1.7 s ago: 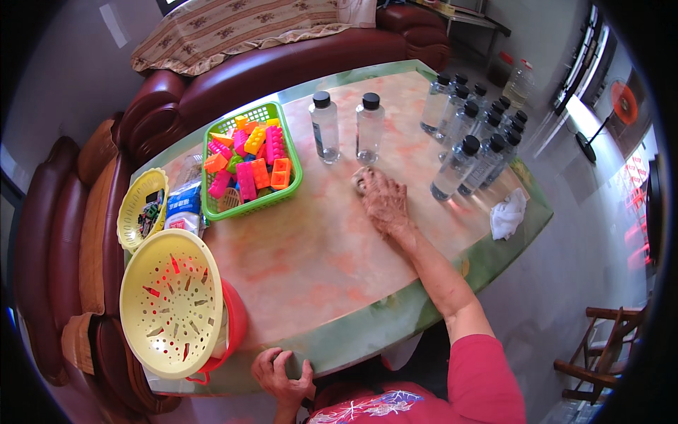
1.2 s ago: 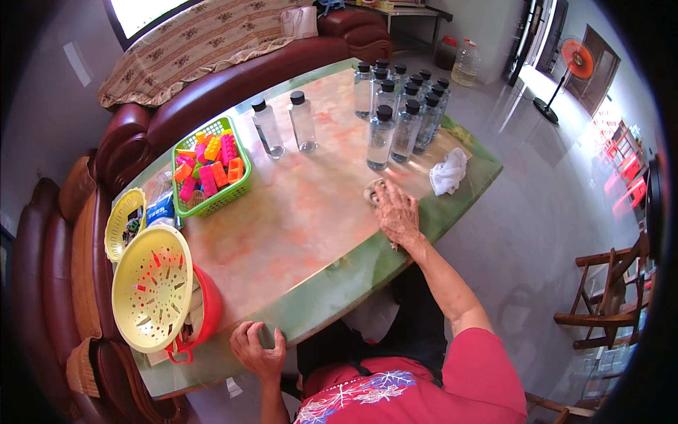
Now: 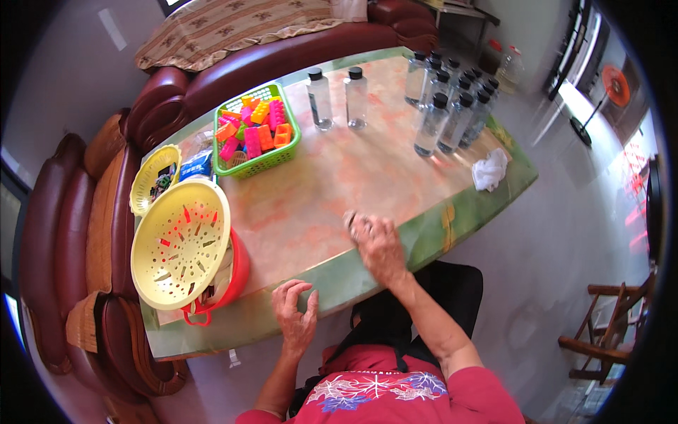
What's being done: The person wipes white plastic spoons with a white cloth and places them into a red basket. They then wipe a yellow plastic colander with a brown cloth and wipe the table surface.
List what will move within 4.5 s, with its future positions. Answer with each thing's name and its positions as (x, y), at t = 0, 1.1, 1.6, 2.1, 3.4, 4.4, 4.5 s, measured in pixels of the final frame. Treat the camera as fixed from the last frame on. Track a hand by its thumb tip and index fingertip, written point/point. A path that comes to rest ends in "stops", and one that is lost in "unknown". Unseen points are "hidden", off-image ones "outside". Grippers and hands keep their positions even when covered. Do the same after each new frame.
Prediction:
brown cloth: (355, 224) (367, 281) (409, 237) (374, 247) (309, 295) (290, 279) (288, 278)
yellow plastic colander: (181, 244) (181, 244) (181, 244) (181, 244) (181, 243) (358, 191) (359, 190)
left hand: (314, 294)/(308, 288) (387, 284)/(358, 243) (404, 257)/(402, 236) (350, 260)/(341, 252) (291, 282)/(297, 284) (270, 282)/(275, 263) (270, 282)/(275, 263)
right hand: (364, 239)/(362, 220) (370, 266)/(364, 246) (419, 237)/(421, 223) (400, 241)/(400, 229) (224, 232)/(229, 224) (416, 209)/(415, 209) (421, 208)/(422, 209)

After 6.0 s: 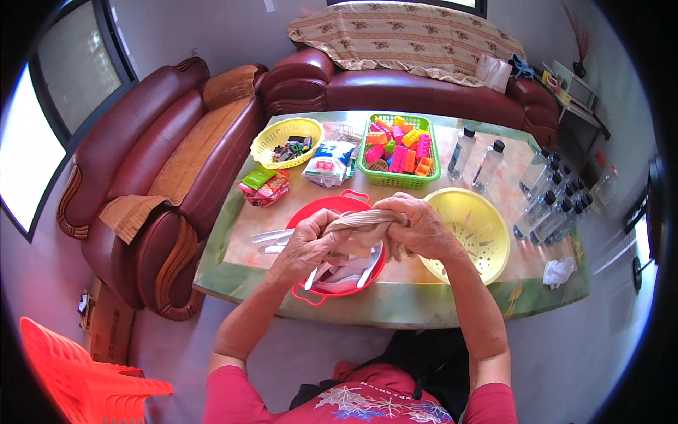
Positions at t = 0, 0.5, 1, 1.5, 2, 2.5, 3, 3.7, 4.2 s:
brown cloth: (363, 226) (347, 214) (342, 220) (337, 198) (351, 209) (360, 211) (335, 231) (356, 220) (352, 230)
left hand: (347, 229)/(349, 224) (357, 231)/(372, 211) (340, 250)/(346, 256) (349, 216)/(333, 214) (353, 211)/(334, 205) (349, 218)/(343, 205) (342, 228)/(352, 239) (340, 210)/(330, 210) (346, 220)/(330, 220)
right hand: (390, 230)/(374, 212) (360, 213)/(353, 190) (358, 228)/(322, 230) (357, 187)/(359, 184) (363, 217)/(368, 217) (363, 232)/(366, 229) (358, 214)/(335, 199) (359, 230)/(373, 231) (348, 249)/(359, 245)

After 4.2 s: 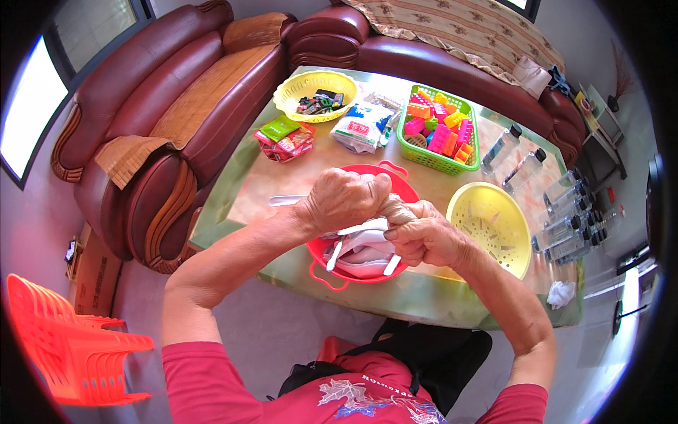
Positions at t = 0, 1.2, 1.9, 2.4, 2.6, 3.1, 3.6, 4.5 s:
brown cloth: (395, 211) (389, 201) (392, 205) (384, 204) (387, 184) (387, 202) (443, 254) (498, 329)
left hand: (387, 196)/(369, 194) (386, 212)/(369, 198) (390, 206)/(369, 193) (381, 207)/(371, 191) (373, 179)/(377, 174) (372, 168)/(398, 185) (405, 213)/(408, 208) (470, 303)/(469, 302)
right hand: (389, 233)/(402, 231) (408, 196)/(418, 195) (385, 227)/(379, 219) (397, 207)/(394, 212) (415, 189)/(402, 196) (401, 220)/(404, 209) (475, 259)/(472, 246) (539, 325)/(542, 311)

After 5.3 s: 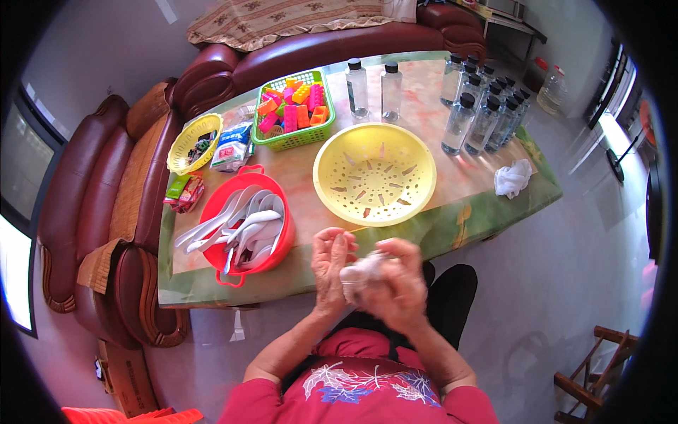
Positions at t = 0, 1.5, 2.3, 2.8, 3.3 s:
brown cloth: (366, 276) (429, 222) (474, 199) (499, 230) hidden
yellow plastic colander: (374, 175) (347, 177) (340, 175) stops
white cloth: (513, 178) (513, 178) (513, 178) (512, 178) (488, 190)
left hand: (340, 237)/(342, 233) (329, 217)/(332, 211) (322, 216)/(325, 212) (362, 256)/(359, 251) (451, 237)/(457, 203)
right hand: (367, 284)/(370, 268) (432, 234)/(429, 215) (472, 204)/(476, 195) (499, 200)/(516, 180) (490, 226)/(481, 212)

